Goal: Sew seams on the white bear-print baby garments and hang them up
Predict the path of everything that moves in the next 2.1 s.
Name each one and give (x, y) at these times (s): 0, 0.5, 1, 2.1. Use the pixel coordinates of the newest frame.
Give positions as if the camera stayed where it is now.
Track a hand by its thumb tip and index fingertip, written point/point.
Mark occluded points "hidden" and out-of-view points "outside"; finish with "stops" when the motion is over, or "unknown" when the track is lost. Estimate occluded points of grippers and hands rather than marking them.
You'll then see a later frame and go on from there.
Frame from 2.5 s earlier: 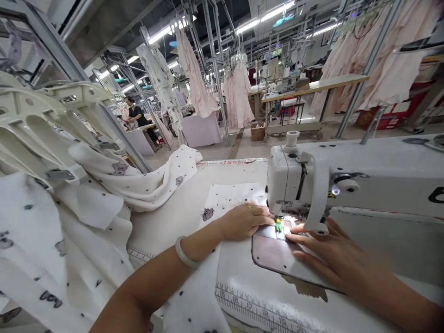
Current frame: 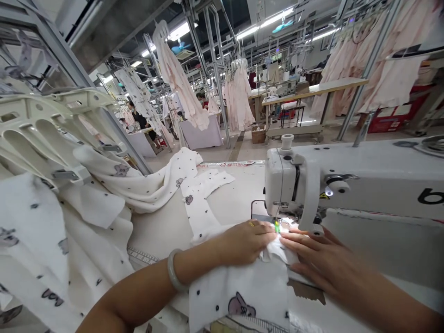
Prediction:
small white bear-print ruffled fabric piece: (236, 273) (236, 270) (239, 267) (237, 251)
left hand: (267, 246)/(281, 241) (267, 244)/(277, 248) (267, 244)/(278, 242) (212, 205)/(207, 202)

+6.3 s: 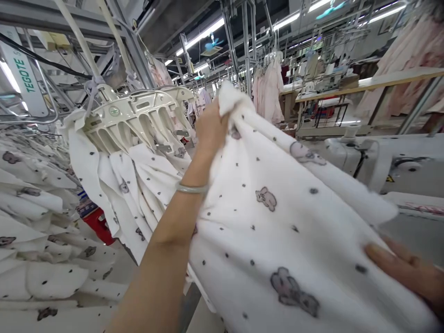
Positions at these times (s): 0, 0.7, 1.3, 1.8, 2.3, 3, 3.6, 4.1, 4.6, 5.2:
large white bear-print garment panel: (271, 227) (224, 218) (235, 213) (232, 210) (233, 212) (231, 213) (229, 214) (228, 213) (228, 214) (232, 212)
left hand: (229, 118)/(228, 116) (309, 204)/(306, 199) (297, 221)/(299, 216) (327, 215)/(318, 212) (320, 229)/(301, 224) (316, 226)/(302, 222) (315, 226)/(310, 222) (314, 222)/(310, 222) (310, 213)/(310, 215) (310, 212)/(310, 211)

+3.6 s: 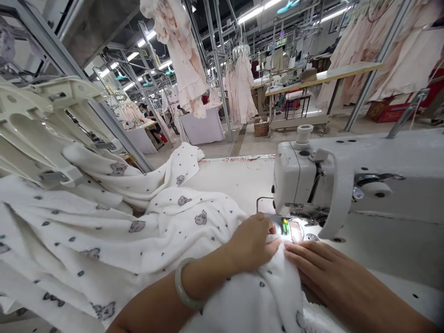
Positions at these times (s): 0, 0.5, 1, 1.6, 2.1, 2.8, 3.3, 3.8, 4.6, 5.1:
large white bear-print garment panel: (182, 242) (181, 242) (183, 242) (184, 242) (182, 251) (182, 246) (185, 243) (183, 246) (181, 243) (182, 237)
left hand: (279, 241)/(274, 237) (278, 236)/(275, 236) (275, 223)/(275, 226) (274, 225)/(274, 222) (270, 270)/(270, 272) (282, 272)/(294, 265) (302, 309)/(296, 247) (275, 255)/(274, 251) (273, 251)/(283, 250) (274, 251)/(286, 245)
right hand: (297, 271)/(279, 254) (293, 268)/(284, 261) (305, 253)/(290, 248) (307, 275)/(310, 282) unknown

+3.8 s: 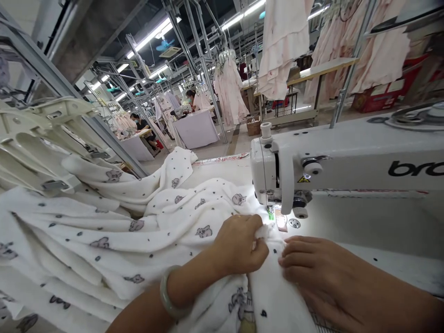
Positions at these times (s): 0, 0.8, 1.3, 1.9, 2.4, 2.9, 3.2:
left hand: (260, 239)/(258, 235) (259, 237)/(268, 234) (262, 238)/(273, 232) (266, 219)/(263, 228) (270, 246)/(276, 240) (272, 248)/(276, 247) (270, 253)/(279, 244)
right hand: (292, 281)/(286, 288) (279, 259)/(280, 264) (285, 249)/(280, 257) (286, 244)/(274, 229) (289, 261)/(285, 270) unknown

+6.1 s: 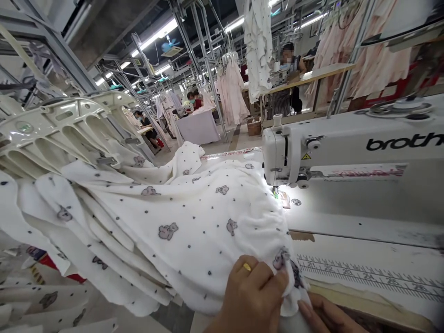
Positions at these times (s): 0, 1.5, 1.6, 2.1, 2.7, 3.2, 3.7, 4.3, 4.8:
large white bear-print garment panel: (198, 222) (199, 222) (200, 222) (198, 214) (199, 208) (200, 204) (199, 205) (200, 201) (200, 200)
left hand: (277, 287)/(290, 274) (297, 309)/(301, 310) (285, 253)/(287, 255) (256, 210)/(261, 202) (263, 207)/(277, 207) (261, 205)/(270, 207) (255, 204)/(264, 200) (255, 199)/(273, 197) (263, 200)/(257, 200)

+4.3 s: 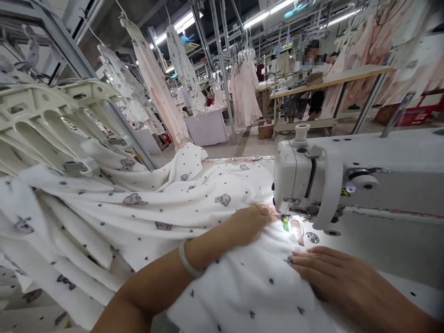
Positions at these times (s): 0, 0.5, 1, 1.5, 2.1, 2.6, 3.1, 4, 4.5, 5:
left hand: (259, 223)/(281, 223) (268, 227)/(261, 225) (262, 229)/(259, 231) (270, 227)/(268, 219) (275, 233)/(260, 241) (294, 251)/(275, 237) (278, 252)/(283, 247) (274, 255)/(291, 252) (275, 245)/(285, 243) (275, 243)/(280, 241)
right hand: (310, 272)/(286, 270) (309, 262)/(290, 262) (304, 261)/(288, 262) unknown

